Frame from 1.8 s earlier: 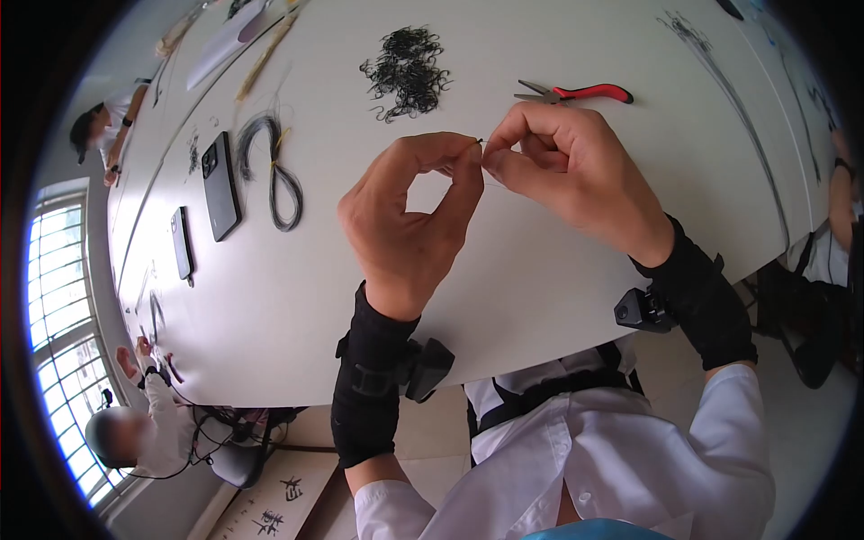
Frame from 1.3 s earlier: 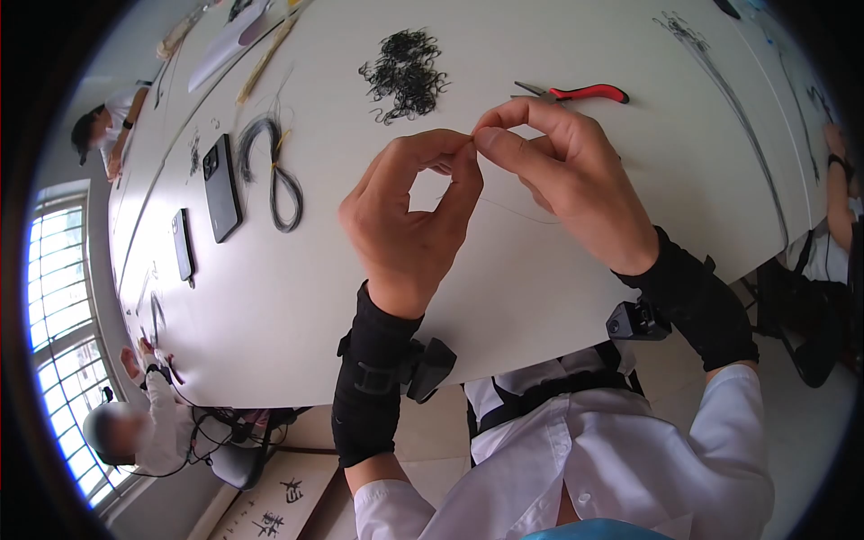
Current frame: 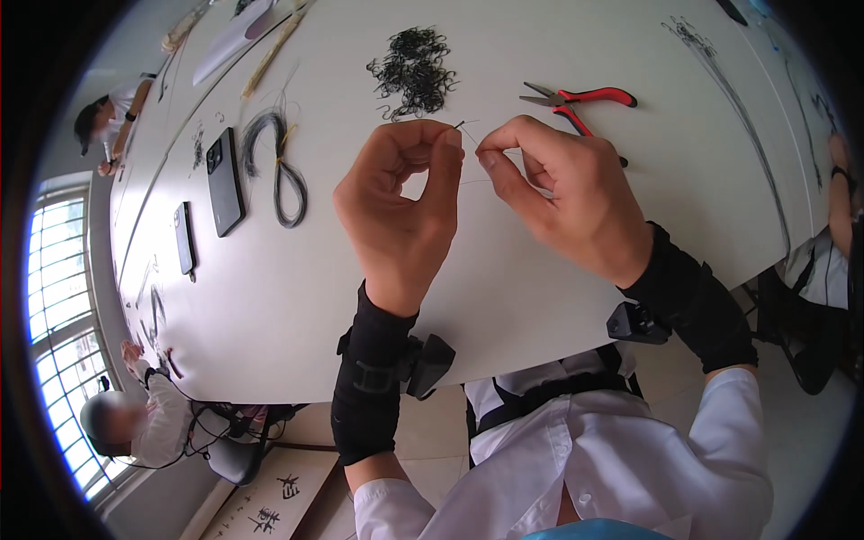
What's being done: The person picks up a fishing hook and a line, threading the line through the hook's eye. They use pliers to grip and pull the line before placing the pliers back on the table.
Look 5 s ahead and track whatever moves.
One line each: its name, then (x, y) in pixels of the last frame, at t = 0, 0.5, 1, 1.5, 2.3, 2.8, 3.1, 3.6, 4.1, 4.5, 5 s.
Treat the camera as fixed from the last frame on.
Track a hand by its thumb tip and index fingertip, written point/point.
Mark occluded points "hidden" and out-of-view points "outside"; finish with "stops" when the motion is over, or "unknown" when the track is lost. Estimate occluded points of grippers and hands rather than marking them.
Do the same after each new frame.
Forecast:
small black fishing hook: (459, 126) (497, 148) (474, 135) (489, 147) (484, 149) (485, 150) (495, 158) (480, 142) (484, 145) (473, 137) (475, 136)
thin fishing line: (474, 140) (509, 172) (487, 185) (513, 193) (494, 177) (493, 177) (516, 197) (488, 145) (513, 189) (496, 182) (477, 158)
left hand: (452, 137)/(443, 135) (478, 156)/(479, 149) (463, 155)/(455, 147) (473, 161)/(468, 152) (469, 158)/(467, 150) (469, 160)/(470, 151) (481, 168)/(479, 157) (474, 155)/(462, 144) (476, 157)/(469, 153) (465, 149)/(457, 140) (464, 145)/(453, 137)
right hand: (495, 163)/(503, 156) (508, 137)/(516, 132) (497, 159)/(501, 152) (502, 147)/(509, 147) (497, 157)/(507, 148) (502, 160)/(506, 147) (501, 144)/(503, 147) (495, 172)/(482, 148) (494, 137)/(487, 152) (498, 148)/(501, 153) (494, 163)/(502, 154)

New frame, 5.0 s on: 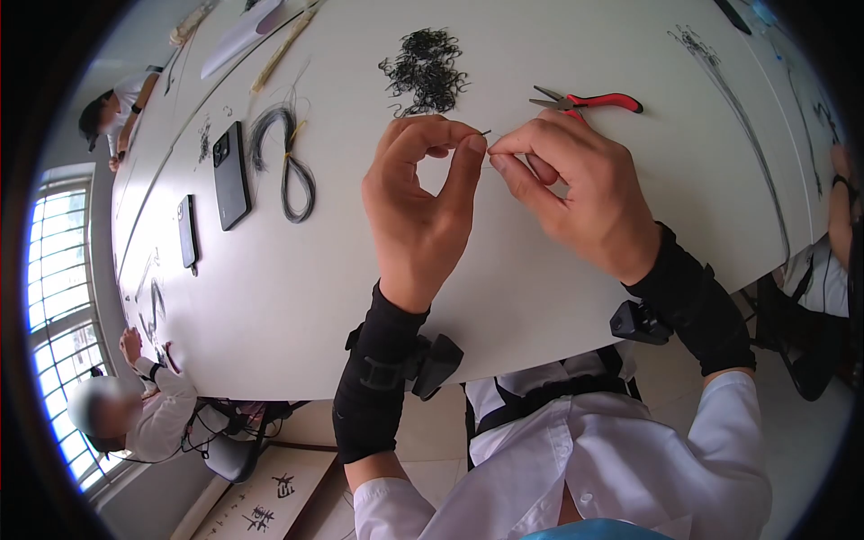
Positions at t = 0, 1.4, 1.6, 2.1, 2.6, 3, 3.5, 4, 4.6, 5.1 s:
small black fishing hook: (486, 134) (474, 128) (475, 127) (475, 124) (471, 123) (475, 124) (496, 125) (492, 138) (396, 120) (444, 126)
thin fishing line: (487, 154) (469, 217) (503, 228) (477, 205) (501, 243) (480, 131) (500, 133) (493, 143) (462, 165) (502, 240)
left hand: (474, 142)/(464, 133) (468, 139)/(464, 134) (467, 136)/(467, 135) (463, 132)/(476, 130) (453, 134)/(472, 132) (463, 135)/(475, 133) (471, 139)/(492, 131) (473, 138)/(485, 140) (375, 120)/(398, 122) (433, 130)/(450, 135)
right hand: (504, 159)/(513, 150) (501, 160)/(462, 153) (492, 157)/(469, 164) (497, 150)/(470, 173) (504, 155)/(476, 174) (492, 140)/(486, 143) (507, 138)/(508, 141) (503, 153)/(503, 158) (537, 223)/(544, 214) (590, 132)/(597, 92)

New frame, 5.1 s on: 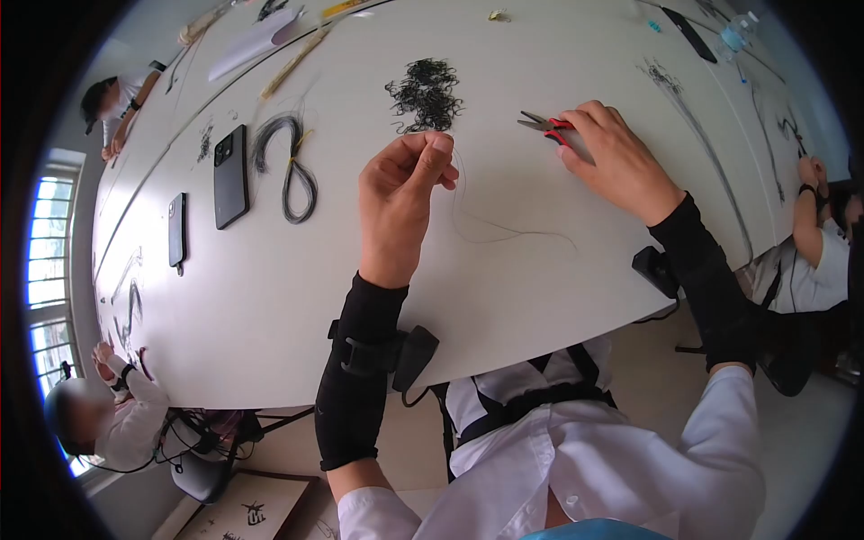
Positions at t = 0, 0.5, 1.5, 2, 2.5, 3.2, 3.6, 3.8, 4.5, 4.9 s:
red-handled pliers: (562, 131) (505, 150) (656, 65) (798, 137) (777, 159) (496, 169) (503, 161) (503, 161) (499, 157) (507, 164)
small black fishing hook: (450, 136) (452, 138) (438, 136) (431, 136) (427, 127) (451, 131) (458, 134) stops
thin fishing line: (493, 232) (482, 232) (525, 73) (573, 87) (561, 175) (629, 177) stops
left hand: (441, 137)/(452, 145) (447, 140)/(453, 149) (436, 136)/(441, 150) (428, 138)/(434, 151) (420, 129)/(428, 135) (446, 135)/(449, 136) (450, 139)/(464, 144) (451, 141)/(467, 146) (453, 146)/(469, 154) (444, 144)/(460, 153)
right hand: (564, 151)/(570, 118) (509, 169)/(516, 140) (658, 75)/(650, 75) (800, 124)/(788, 128) (782, 143)/(767, 146) (501, 166)/(501, 209) (509, 159)/(508, 200) (509, 159)/(508, 200) (505, 156)/(510, 200) (505, 154)/(504, 196)

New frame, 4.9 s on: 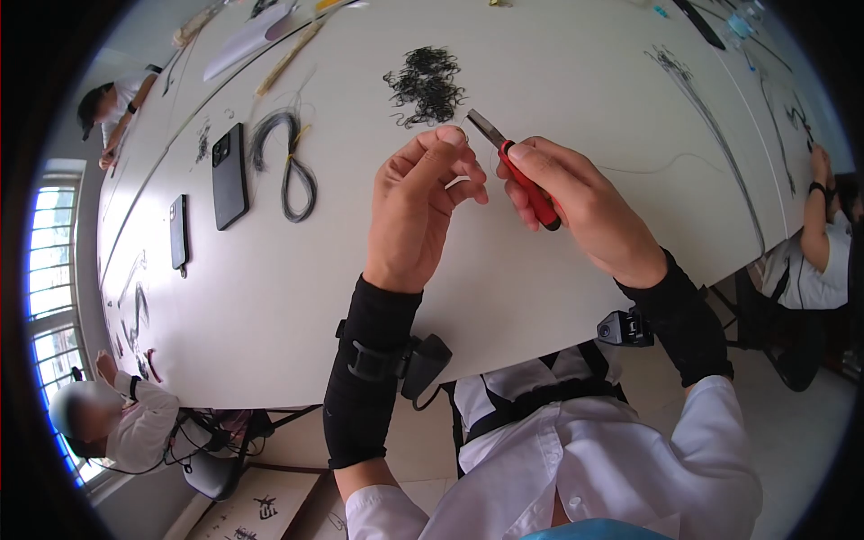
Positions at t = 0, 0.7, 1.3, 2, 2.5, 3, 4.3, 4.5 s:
red-handled pliers: (514, 159) (525, 127) (530, 136) (522, 177) (521, 177) (536, 134) (549, 124) (542, 130)
small black fishing hook: (459, 128) (501, 150) (514, 163) (472, 140) (470, 142) (517, 164) (510, 157) (509, 154)
thin fishing line: (643, 171) (656, 169) (664, 169) (625, 172) (621, 172) (655, 169) stops
left hand: (446, 137)/(464, 146) (479, 152)/(492, 153) (494, 175)/(499, 159) (464, 153)/(455, 151) (464, 156)/(455, 152) (495, 171)/(499, 161) (495, 162)/(505, 163) (499, 159)/(509, 160)
right hand: (513, 147)/(512, 192) (519, 147)/(501, 148) (533, 143)/(517, 163) (520, 189)/(532, 194) (522, 187)/(530, 199) (531, 157)/(515, 158) (529, 149)/(520, 145) (536, 148)/(511, 149)

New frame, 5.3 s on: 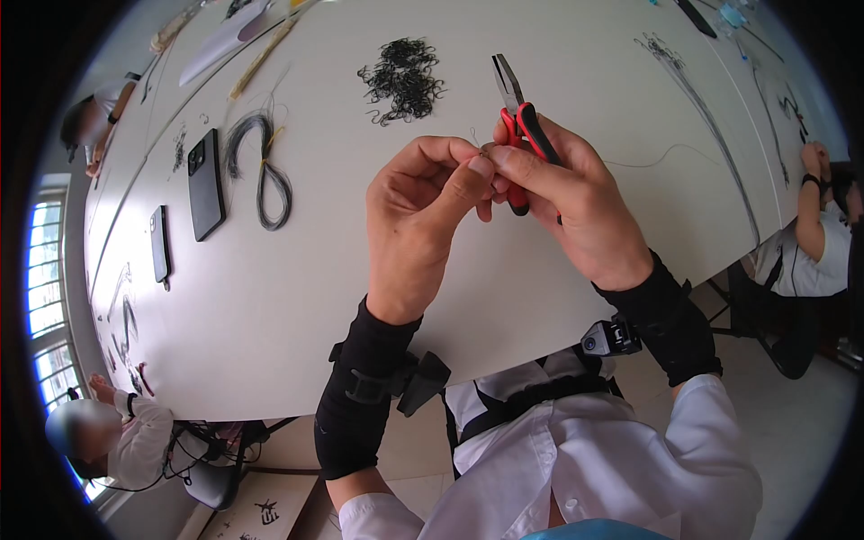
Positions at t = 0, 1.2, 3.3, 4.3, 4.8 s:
red-handled pliers: (522, 124) (493, 225) (515, 288) stops
small black fishing hook: (485, 151) (391, 124) hidden hidden hidden
thin fishing line: (645, 165) (561, 136) hidden hidden hidden
left hand: (479, 160)/(481, 160) (381, 126)/(385, 130) (440, 153)/(419, 100) (405, 166)/(409, 140) (246, 239)/(251, 218)
right hand: (504, 148)/(492, 149) (500, 241)/(506, 214) unknown

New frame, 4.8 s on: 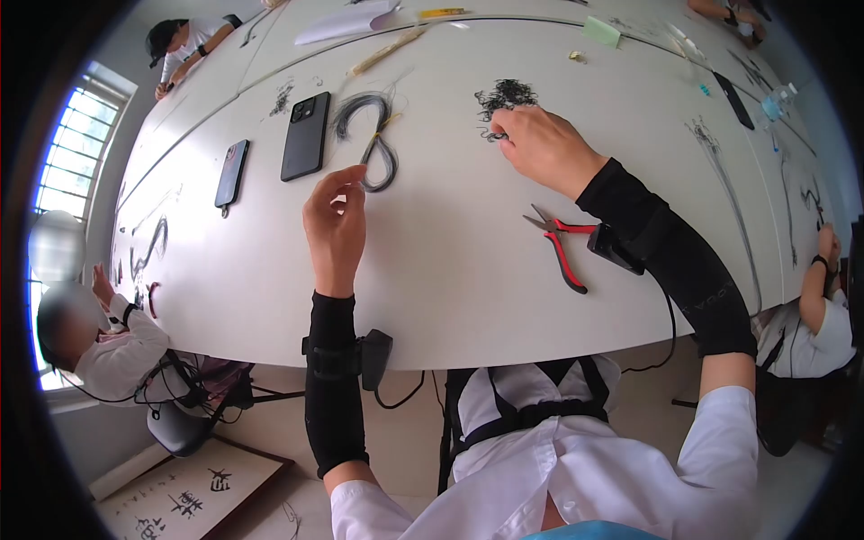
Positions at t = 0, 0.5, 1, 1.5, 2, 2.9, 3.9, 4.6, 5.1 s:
thin fishing line: hidden hidden hidden hidden hidden (375, 169) (557, 141) (593, 169) (612, 185)
left hand: (353, 186)/(364, 171) (350, 181)/(361, 162) (368, 192)/(369, 172) (369, 192)/(371, 176) (367, 184)/(369, 173) (351, 173)/(361, 158) (357, 161)/(377, 139) (580, 236)/(605, 210) (549, 98)/(577, 109)
right hand: (503, 141)/(503, 132) (395, 185)/(395, 178) (395, 178)/(398, 172) (389, 175)/(393, 175) (392, 172)/(394, 174) (379, 173)/(383, 169) (636, 52)/(614, 70) (725, 40)/(717, 49) (631, 224)/(630, 230)

